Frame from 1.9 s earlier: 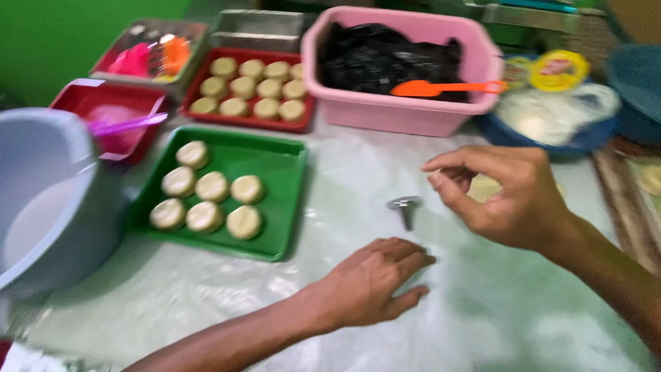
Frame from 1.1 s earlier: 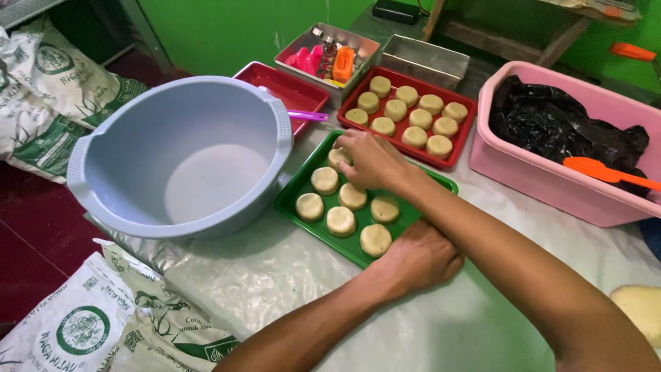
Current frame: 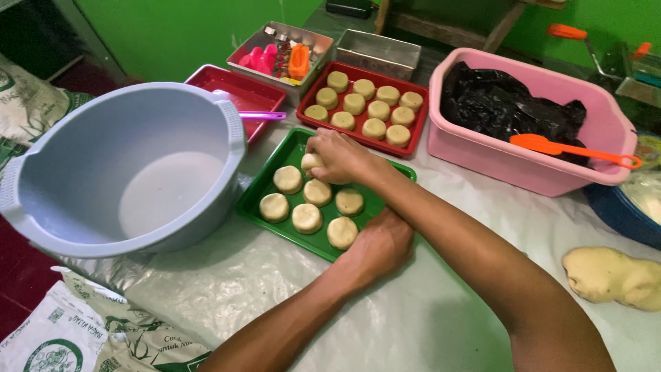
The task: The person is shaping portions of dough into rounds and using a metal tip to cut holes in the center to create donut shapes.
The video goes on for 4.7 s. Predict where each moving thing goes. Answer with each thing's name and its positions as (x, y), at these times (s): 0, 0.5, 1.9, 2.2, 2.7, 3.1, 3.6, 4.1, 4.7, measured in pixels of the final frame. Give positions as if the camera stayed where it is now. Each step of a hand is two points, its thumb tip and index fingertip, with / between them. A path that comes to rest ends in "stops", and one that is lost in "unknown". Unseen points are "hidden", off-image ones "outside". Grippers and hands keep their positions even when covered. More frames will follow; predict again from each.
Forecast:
pale dough round: (313, 163) (417, 185) (508, 267) (508, 280) (516, 291) hidden hidden hidden (529, 299)
metal cone cutter tip: hidden hidden (542, 267) (580, 259) (570, 267) (575, 267) (572, 281) (556, 284) (565, 288)
left hand: (412, 236)/(409, 232) (418, 231)/(414, 224) (513, 291)/(515, 254) (512, 304)/(507, 271) (529, 295)/(527, 279) (534, 321)/(535, 279) (548, 308)/(541, 269) (535, 296)/(532, 282) (533, 292)/(534, 279)
right hand: (312, 170)/(313, 156) (410, 200)/(410, 170) (555, 270)/(557, 262) (595, 265)/(596, 258) (583, 273)/(587, 269) (586, 273)/(591, 268) (582, 292)/(588, 287) (564, 296)/(566, 294) (568, 298)/(585, 287)

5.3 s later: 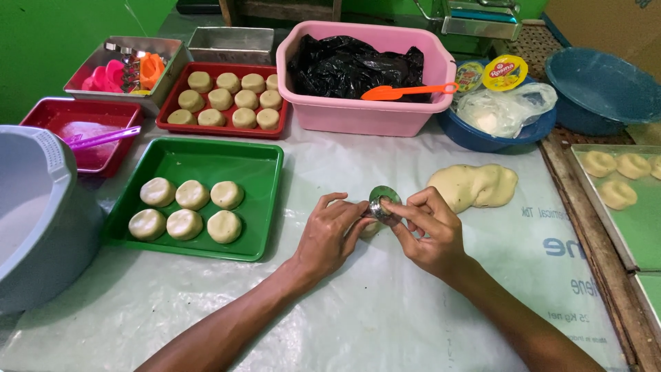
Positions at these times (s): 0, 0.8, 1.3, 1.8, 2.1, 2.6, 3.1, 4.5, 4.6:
metal cone cutter tip: (381, 206) (371, 202) (368, 203) (371, 209) (369, 209) (372, 211) (369, 211) stops
left hand: (371, 218)/(371, 206) (351, 211)/(363, 185) (355, 210)/(357, 195) (362, 219)/(362, 198) (358, 211)/(359, 202) (359, 215)/(358, 197) (354, 210)/(354, 195) (354, 216)/(369, 195) (354, 215)/(369, 195)

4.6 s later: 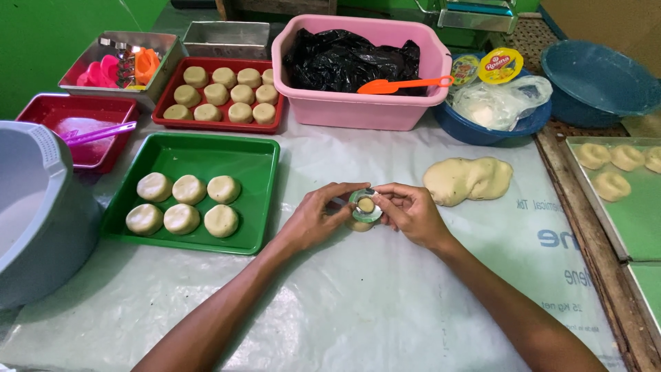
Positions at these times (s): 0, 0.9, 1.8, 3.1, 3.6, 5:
metal cone cutter tip: (366, 206) (363, 207) (362, 205) (367, 207) (368, 206) (380, 189)
left hand: (353, 206)/(368, 186) (352, 210)/(367, 189) (349, 209)/(366, 189) (353, 200)/(359, 197) (353, 196)/(360, 194) (367, 233)/(361, 216)
right hand: (377, 198)/(372, 192) (374, 200)/(369, 193) (374, 202)/(368, 202) (378, 199)/(372, 202) (381, 197)/(376, 200) (394, 182)/(389, 186)

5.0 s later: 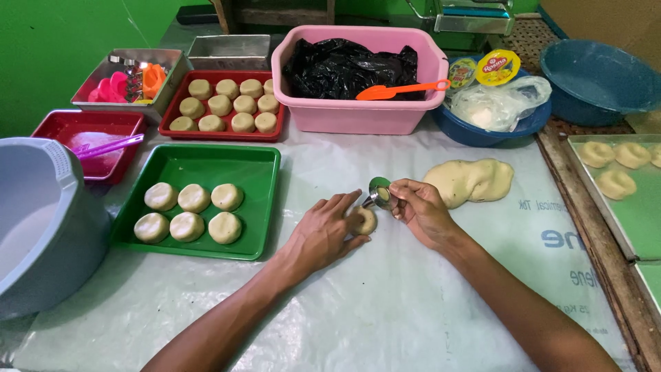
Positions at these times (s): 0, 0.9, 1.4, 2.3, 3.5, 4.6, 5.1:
metal cone cutter tip: (378, 193) (378, 192) (382, 191) (399, 179) (393, 222) (402, 227) (402, 227)
left hand: (365, 237)/(360, 220) (366, 238)/(359, 218) (359, 215)/(357, 207) (351, 205)/(353, 204) (342, 243)/(333, 239) (338, 245)/(340, 245) (338, 236)/(332, 245)
right hand: (391, 186)/(387, 190) (391, 184)/(386, 188) (396, 184)/(393, 186) (413, 171)/(409, 172) (400, 216)/(395, 213) (368, 229)/(367, 213) (357, 238)/(363, 210)

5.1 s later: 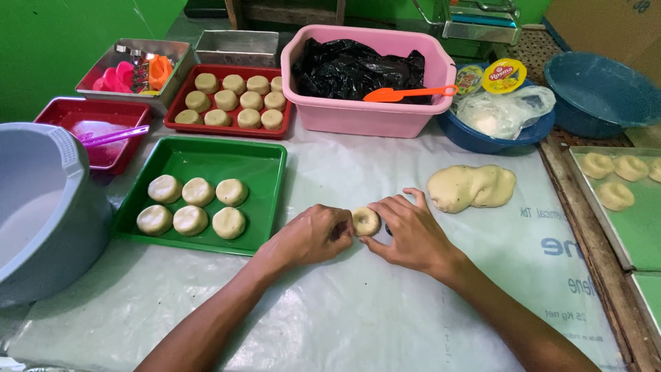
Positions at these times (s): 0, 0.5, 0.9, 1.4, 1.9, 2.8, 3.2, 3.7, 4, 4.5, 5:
pale dough round: (365, 221) (362, 223) (360, 229) (376, 201) (373, 202) (373, 200) (465, 161) outside outside outside outside
left hand: (346, 233)/(339, 242) (348, 210)/(346, 208) (350, 207)/(354, 203) (370, 215)/(367, 209) (373, 221)/(364, 202) (373, 215)/(364, 188) (452, 178)/(443, 154) (636, 276)/(631, 235) outside outside (657, 296)/outside
right hand: (363, 236)/(369, 209) (356, 233)/(363, 203) (362, 232)/(354, 213) (385, 200)/(381, 183) (380, 204)/(378, 187) (377, 217)/(376, 198) (473, 167)/(465, 155) outside outside outside outside

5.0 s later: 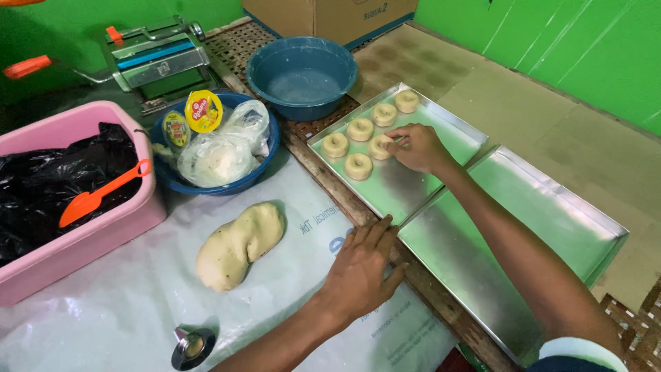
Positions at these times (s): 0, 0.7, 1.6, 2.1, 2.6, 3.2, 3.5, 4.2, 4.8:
left hand: (401, 267)/(394, 230) (361, 331)/(352, 273) outside outside outside outside outside outside outside
right hand: (388, 147)/(387, 139) (393, 139)/(391, 136) outside outside outside outside outside outside outside

